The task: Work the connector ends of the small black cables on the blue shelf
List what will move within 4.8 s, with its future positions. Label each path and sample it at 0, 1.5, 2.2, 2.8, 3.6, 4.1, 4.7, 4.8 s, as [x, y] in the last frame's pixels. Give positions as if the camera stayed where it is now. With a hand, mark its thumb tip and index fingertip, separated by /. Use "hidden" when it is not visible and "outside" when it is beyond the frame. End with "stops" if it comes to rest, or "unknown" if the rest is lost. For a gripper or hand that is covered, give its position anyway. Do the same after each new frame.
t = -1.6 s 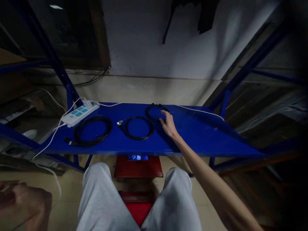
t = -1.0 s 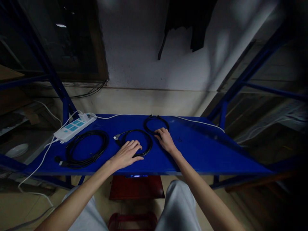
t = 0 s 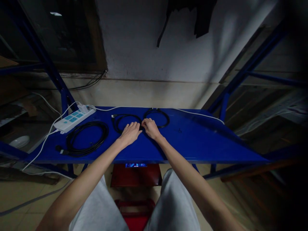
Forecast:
left hand: [142, 131]/[140, 128] [138, 131]/[138, 132] [132, 127]/[136, 127] [136, 130]/[139, 126] [138, 128]/[140, 127] [139, 128]/[142, 128] unknown

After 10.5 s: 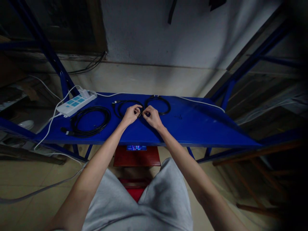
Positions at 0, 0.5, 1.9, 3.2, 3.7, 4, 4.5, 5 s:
left hand: [139, 113]/[143, 108] [138, 113]/[142, 110] [141, 113]/[141, 114] stops

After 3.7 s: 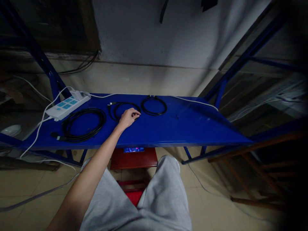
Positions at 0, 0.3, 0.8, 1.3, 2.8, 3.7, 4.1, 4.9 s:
left hand: [138, 116]/[140, 115] [138, 115]/[140, 115] [137, 114]/[139, 115] [137, 114]/[138, 114] [136, 113]/[139, 111] [131, 108]/[134, 104] [134, 116]/[135, 116] [134, 114]/[134, 116]

